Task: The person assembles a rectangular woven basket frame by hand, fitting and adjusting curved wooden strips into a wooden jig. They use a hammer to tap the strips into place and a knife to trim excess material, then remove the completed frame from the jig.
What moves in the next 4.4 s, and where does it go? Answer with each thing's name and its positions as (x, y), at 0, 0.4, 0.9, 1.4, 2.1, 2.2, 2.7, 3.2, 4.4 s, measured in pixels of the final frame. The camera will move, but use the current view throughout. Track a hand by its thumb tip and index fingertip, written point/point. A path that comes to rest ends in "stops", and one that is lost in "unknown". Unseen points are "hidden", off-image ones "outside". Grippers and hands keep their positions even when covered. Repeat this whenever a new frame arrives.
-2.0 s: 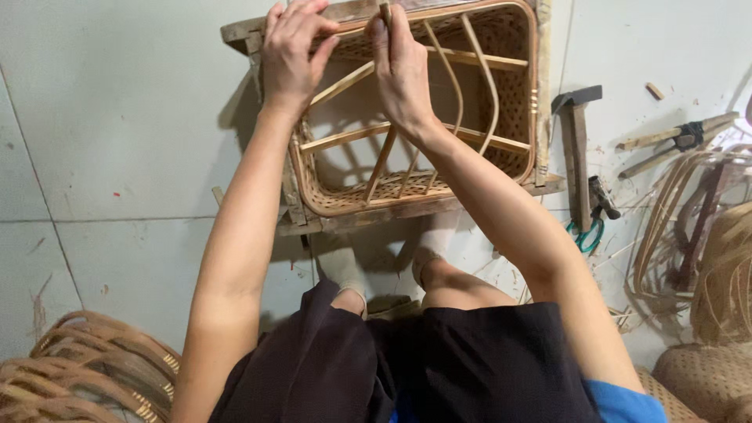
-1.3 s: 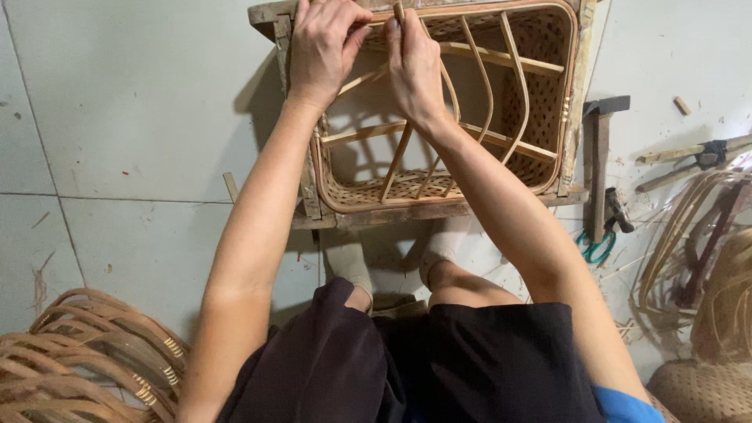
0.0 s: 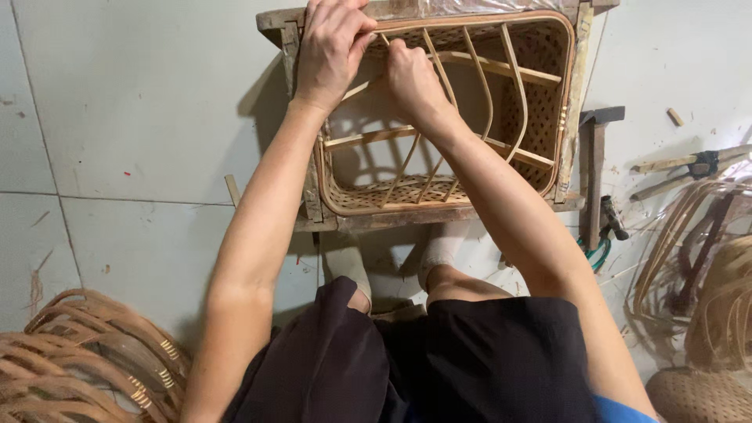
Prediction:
woven basket in wooden jig: (441, 115) (433, 121) (474, 135) (468, 132) (469, 125) (470, 123) (464, 125) (469, 127) (471, 135)
hammer with wooden handle: (596, 165) (596, 165) (617, 180) (680, 154) (402, 73) (418, 70) (480, 81) (496, 70) (608, 73)
curved bamboo strip: (417, 127) (411, 137) (446, 136) stops
left hand: (370, 38)/(364, 28) (369, 31)/(364, 31) (346, 66)/(311, 12) (341, 89)/(320, 52) (342, 96)/(318, 61) (344, 100)/(319, 63) (377, 38)/(390, 35) (378, 36)/(392, 37) (400, 38)/(396, 38)
right hand: (386, 60)/(394, 66) (388, 53)/(391, 43) (603, 158)/(632, 145) (679, 121)/(670, 126) (434, 107)/(415, 61) (446, 107)/(427, 59) (501, 117)/(500, 66) (502, 109)/(508, 52) (600, 119)/(617, 67)

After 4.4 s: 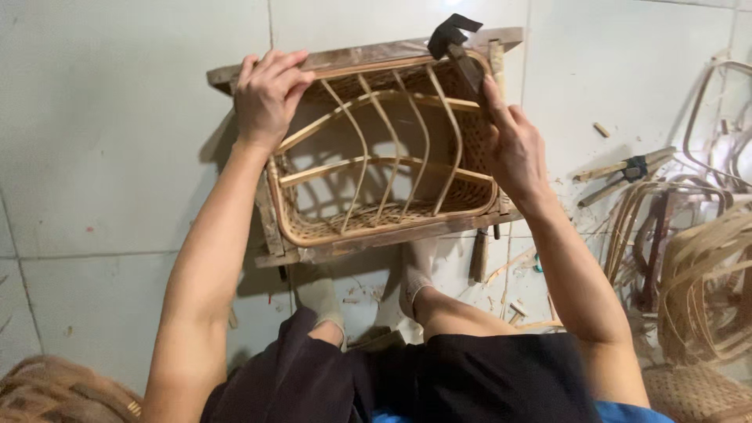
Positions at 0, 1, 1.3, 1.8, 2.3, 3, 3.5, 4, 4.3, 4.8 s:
woven basket in wooden jig: (382, 149) (382, 143) (382, 144) (383, 146) (376, 142) (373, 143) (378, 149) (379, 155) (391, 171) (390, 153)
hammer with wooden handle: (479, 85) (545, 226) (506, 255) (430, 254) (378, 272) (326, 236) (307, 117) (570, 131) (539, 173) (530, 166)
left hand: (309, 74)/(306, 74) (305, 71)/(306, 75) (303, 78)/(307, 73) (307, 84)/(304, 78) (300, 81)/(301, 75) (300, 76)/(298, 73) (220, 25)/(274, 23) (301, 88)/(310, 55) (317, 131)/(326, 103) (310, 99)/(319, 68)
right hand: (495, 124)/(492, 79) (532, 244)/(552, 222) (504, 270)/(510, 247) (460, 272)/(441, 251) (418, 283)/(375, 268) (367, 238)/(317, 230) (354, 141)/(318, 112) (551, 154)/(568, 134) (527, 184)/(544, 175) (521, 178)/(536, 169)

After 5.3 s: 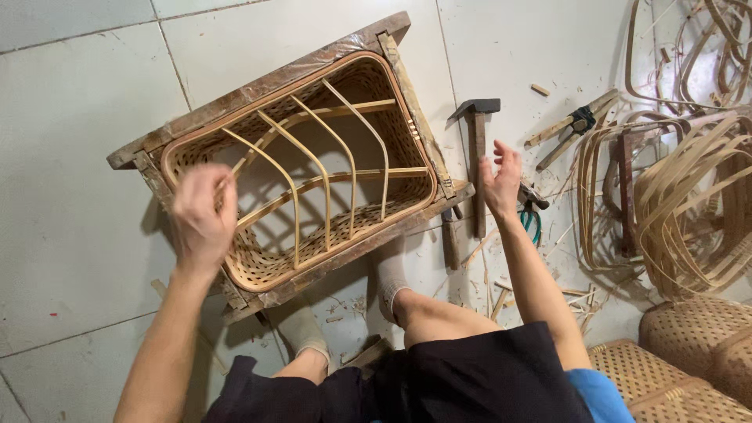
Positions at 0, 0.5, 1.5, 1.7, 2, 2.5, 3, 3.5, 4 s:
woven basket in wooden jig: (300, 170) (292, 161) (291, 162) (291, 164) (291, 166) (308, 171) (310, 176) (313, 178) (154, 61)
hammer with wooden handle: (478, 153) (474, 139) (463, 194) (460, 195) (438, 139) (474, 99) (496, 165) (470, 177) (470, 177)
left hand: (229, 174)/(229, 174) (260, 206)/(256, 204) (261, 199)/(256, 199) (260, 203)/(255, 199) (252, 222)/(231, 194) (245, 276)/(233, 256) (237, 273)/(228, 260) (278, 296)/(284, 281) (54, 177)/outside
right hand: (483, 157)/(496, 140) (468, 153)/(484, 137) (460, 212)/(467, 199) (462, 210)/(467, 194) (449, 159)/(451, 152) (476, 124)/(479, 122) (491, 179)/(499, 174) (471, 207)/(456, 205) (319, 177)/(313, 155)

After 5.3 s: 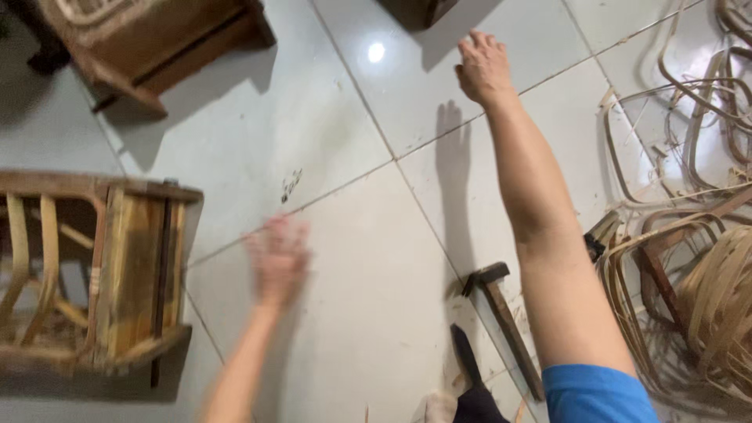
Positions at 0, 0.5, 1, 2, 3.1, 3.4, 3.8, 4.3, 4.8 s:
hammer with wooden handle: (506, 320) (506, 320) (506, 320) (461, 328) (566, 412) (534, 360) stops
woven basket in wooden jig: (421, 9) (421, 9) outside (363, 185) (318, 307) (334, 347) (337, 370) outside outside
bunch of curved bamboo strips: hidden hidden hidden (325, 153) (325, 153) (325, 153) (325, 153) outside outside
left hand: (298, 251)/(284, 223) (340, 221)/(318, 202) (337, 214)/(315, 196) (426, 274)/(422, 245) (359, 403)/(370, 373) outside outside outside outside
right hand: (457, 70)/(460, 44) outside outside (454, 343)/(457, 314) outside outside outside outside outside

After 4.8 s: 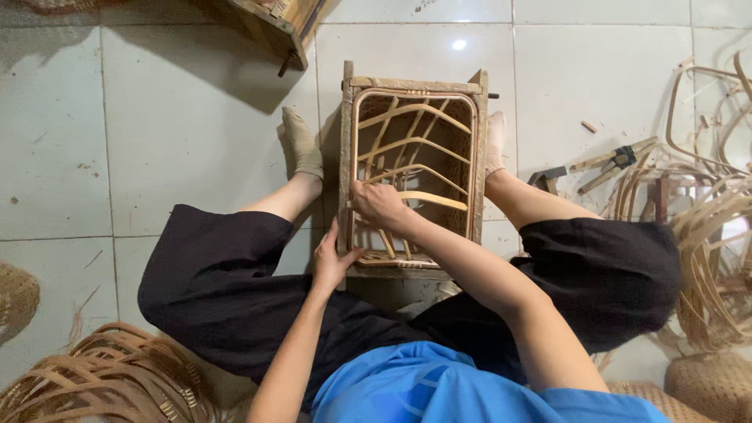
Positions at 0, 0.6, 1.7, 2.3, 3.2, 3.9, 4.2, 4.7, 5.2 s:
bunch of curved bamboo strips: (414, 182) (423, 157) (414, 190) (431, 169) (434, 175) (403, 172) (394, 154) (391, 128) (341, 107)
left hand: (361, 248)/(336, 215) (363, 249)/(336, 215) (357, 175)/(333, 157) (357, 175)/(334, 156) (357, 176)/(334, 156) (359, 169)/(337, 159) (356, 163)/(336, 155) (427, 144)/(421, 142) (350, 92)/(348, 82)
right hand: (355, 208)/(370, 191) (383, 200)/(369, 179) (393, 192)/(394, 186) (433, 112)/(433, 114) (424, 111)/(422, 116) (388, 109)/(393, 113) (367, 98)/(368, 98) (359, 95)/(362, 43) (377, 127)/(361, 81)

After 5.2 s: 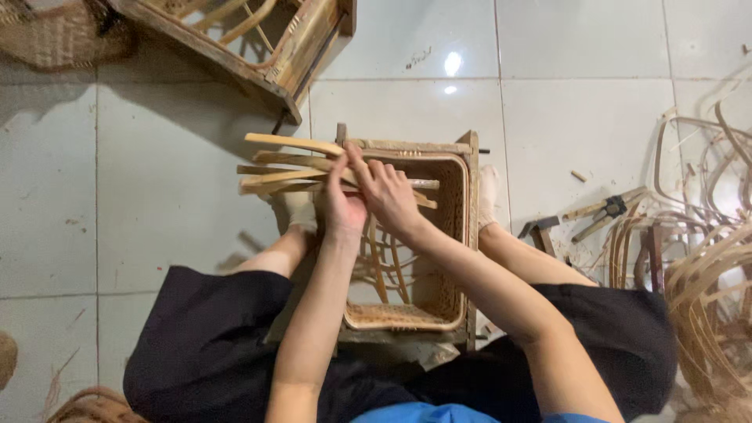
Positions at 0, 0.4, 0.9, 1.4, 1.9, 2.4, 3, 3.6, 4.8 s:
woven basket in wooden jig: (405, 239) (408, 242) (408, 240) (400, 221) (405, 221) stops
bunch of curved bamboo strips: (335, 174) (445, 50) hidden hidden hidden hidden hidden hidden hidden
long curved bamboo strip: (378, 268) (378, 268) (378, 268) (378, 268) (375, 231) (384, 208) (532, 198) stops
long curved bamboo strip: (397, 268) (397, 268) (397, 268) (394, 232) (393, 239) (393, 205) (572, 207) stops
bunch of short bent bamboo strips: hidden (390, 243) (390, 243) (390, 243) (390, 243) (390, 243) (390, 243) (394, 244) (403, 226)
left hand: (344, 163)/(342, 147) (370, 191)/(342, 153) (371, 193)/(347, 156) (360, 210)/(340, 179) (362, 219)/(344, 190) (363, 218)/(343, 190) (349, 212)/(330, 198) stops
right hand: (372, 191)/(356, 149) (445, 83)/(444, 70) outside (396, 194)/(411, 188) (379, 206)/(383, 177) (397, 204)/(397, 191) (484, 167)/(483, 152) (387, 269)/(385, 259) (396, 242)/(385, 228)

